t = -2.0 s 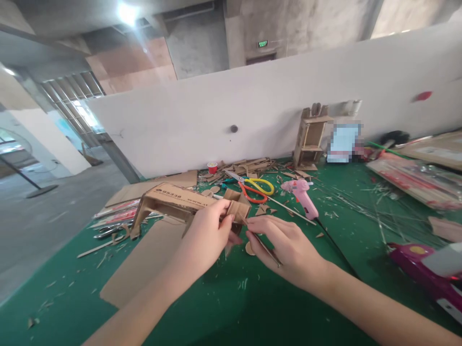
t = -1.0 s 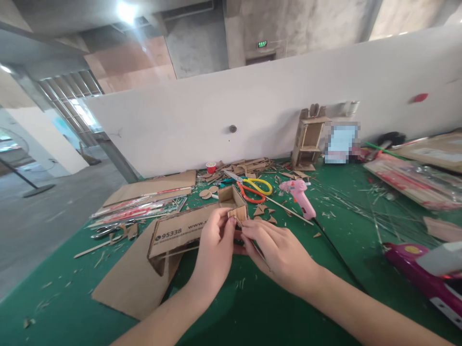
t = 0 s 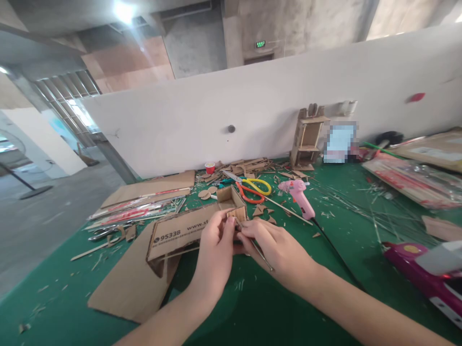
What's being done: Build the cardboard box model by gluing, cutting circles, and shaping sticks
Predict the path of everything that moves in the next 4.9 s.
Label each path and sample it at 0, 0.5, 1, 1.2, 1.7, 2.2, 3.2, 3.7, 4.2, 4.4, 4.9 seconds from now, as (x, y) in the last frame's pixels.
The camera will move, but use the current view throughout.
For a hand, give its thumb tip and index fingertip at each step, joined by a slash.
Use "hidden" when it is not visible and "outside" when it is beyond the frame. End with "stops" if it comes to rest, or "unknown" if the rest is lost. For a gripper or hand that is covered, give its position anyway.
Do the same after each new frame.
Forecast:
thin pointed stick: (258, 250) (255, 250) (253, 247) (254, 244) (237, 221) (252, 211) (246, 210) (242, 206) stops
left hand: (237, 215)/(239, 214) (236, 219)/(237, 210) (231, 220)/(236, 211) (230, 220)/(235, 211) (235, 218)/(234, 208) (231, 200)/(228, 191) (244, 214)/(232, 195) (246, 214)/(233, 194) (248, 215)/(233, 194) (248, 216)/(237, 196) (247, 219)/(235, 195)
right hand: (245, 238)/(243, 243) (245, 240)/(244, 248) (242, 239)/(241, 245) (243, 234)/(239, 241) (248, 232)/(251, 242) (247, 210)/(242, 209) (249, 204)/(248, 219) (262, 218)/(255, 221) (243, 199)/(250, 216) (249, 206)/(255, 221) (254, 213)/(245, 209)

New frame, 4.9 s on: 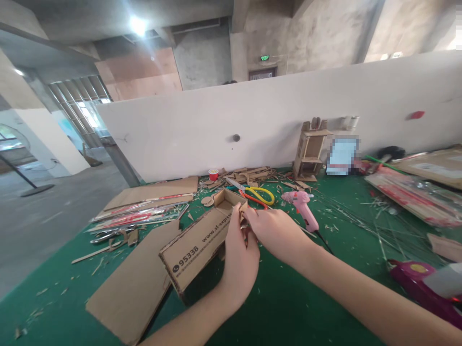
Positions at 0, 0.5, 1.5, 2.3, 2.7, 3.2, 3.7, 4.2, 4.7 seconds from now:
cardboard box model: (204, 243) (205, 250) (249, 267) (249, 267) (246, 270) (238, 279) stops
thin pointed stick: (251, 214) (252, 215) (259, 209) (260, 210) (257, 210) (254, 216) (251, 216) (244, 219) (237, 218)
left hand: (253, 230)/(241, 204) (264, 233)/(230, 199) (226, 230)/(231, 208) (228, 230)/(232, 210) (231, 229)/(230, 193) (255, 224)/(244, 216) (255, 225)/(245, 216) (255, 225)/(246, 216) (232, 227)/(237, 203)
right hand: (259, 223)/(251, 219) (256, 217)/(252, 216) (271, 205)/(268, 209) (271, 202)/(280, 217) (267, 201)/(278, 219) (262, 208)/(272, 226) (257, 206)/(269, 230) (253, 209)/(258, 228) (254, 218)/(252, 227)

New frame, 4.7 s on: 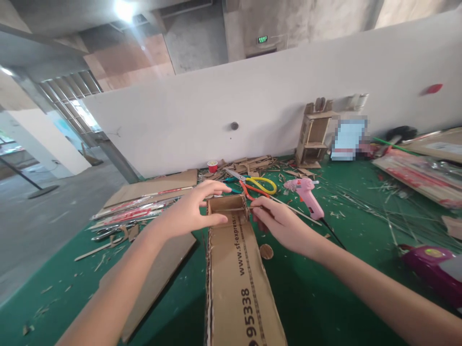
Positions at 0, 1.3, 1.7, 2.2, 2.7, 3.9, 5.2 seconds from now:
cardboard box model: (238, 271) (210, 267) (197, 266) (207, 248) (214, 244) (211, 240) (211, 241)
thin pointed stick: (237, 210) (228, 211) (228, 217) (237, 203) (240, 203) (236, 203) (236, 203)
left hand: (231, 219)/(236, 193) (221, 217)/(224, 195) (221, 214)/(220, 213) (227, 196)/(224, 206) (228, 198)/(233, 203) (227, 194)/(233, 194) (226, 195)/(232, 196)
right hand: (255, 209)/(253, 217) (247, 211)/(257, 234) (244, 227)/(258, 253) (256, 213)/(253, 237) (260, 210)/(258, 233) (254, 217)/(254, 237) (253, 217)/(251, 236)

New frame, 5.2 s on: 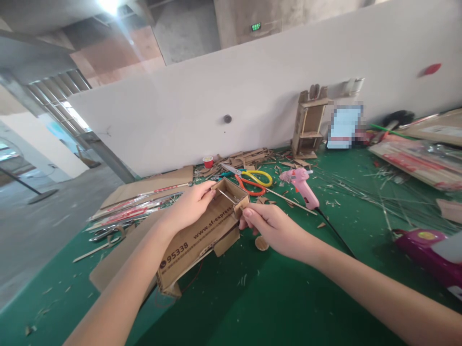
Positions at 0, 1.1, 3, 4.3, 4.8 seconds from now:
cardboard box model: (203, 235) (201, 243) (244, 249) (233, 249) (235, 249)
thin pointed stick: (227, 197) (228, 197) (246, 191) stops
left hand: (217, 190)/(225, 190) (230, 212)/(229, 178) (229, 193)/(234, 192) (228, 195)/(232, 187) (226, 196)/(232, 196)
right hand: (245, 209)/(244, 229) (245, 208)/(237, 186) (267, 181)/(250, 182) (262, 187)/(247, 183) (263, 187)/(248, 185)

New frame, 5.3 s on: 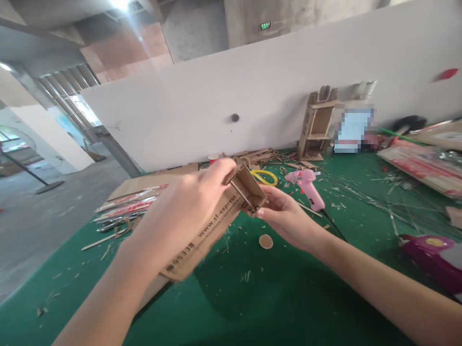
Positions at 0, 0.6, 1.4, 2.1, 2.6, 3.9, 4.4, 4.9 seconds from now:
cardboard box model: (209, 223) (205, 198) (206, 203) (205, 205) (205, 205) (207, 203) (209, 215) (278, 247)
thin pointed stick: (243, 195) (252, 213) hidden hidden hidden (237, 194) (236, 197) (248, 171)
left hand: (225, 187)/(235, 163) (246, 209)/(256, 205) (244, 207)/(250, 205) (248, 211)/(251, 210) (249, 215)/(253, 213) (228, 198)/(242, 187) (226, 193)/(238, 190) (242, 178)/(242, 188)
right hand: (258, 211)/(253, 190) (257, 208)/(255, 178) (256, 201)/(244, 200) (257, 205)/(249, 206) (259, 209)/(249, 209) (251, 212)/(248, 190) (254, 210)/(251, 179) (252, 174)/(241, 146)

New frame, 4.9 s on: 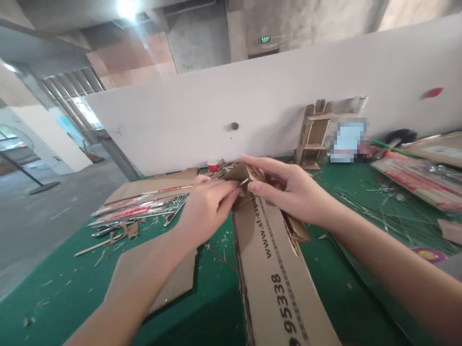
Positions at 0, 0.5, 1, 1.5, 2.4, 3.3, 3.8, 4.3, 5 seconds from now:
cardboard box model: (273, 258) (254, 266) (275, 260) (291, 248) (273, 239) hidden hidden (238, 192) (232, 197)
thin pointed stick: (245, 182) (243, 192) (247, 188) (292, 159) (241, 186) (224, 196) (225, 195) (229, 195) (231, 193)
left hand: (239, 188)/(239, 197) (237, 200)/(237, 211) (239, 209)/(242, 197) (235, 219)/(245, 201) (240, 215)/(237, 191) unknown
right hand: (248, 185)/(238, 157) (238, 198)/(230, 182) (258, 170)/(256, 179) (295, 150)/(294, 159) (250, 190)/(252, 193) (245, 215)/(242, 228) (248, 213)/(243, 227) (248, 207)/(240, 214) (244, 201)/(254, 214)

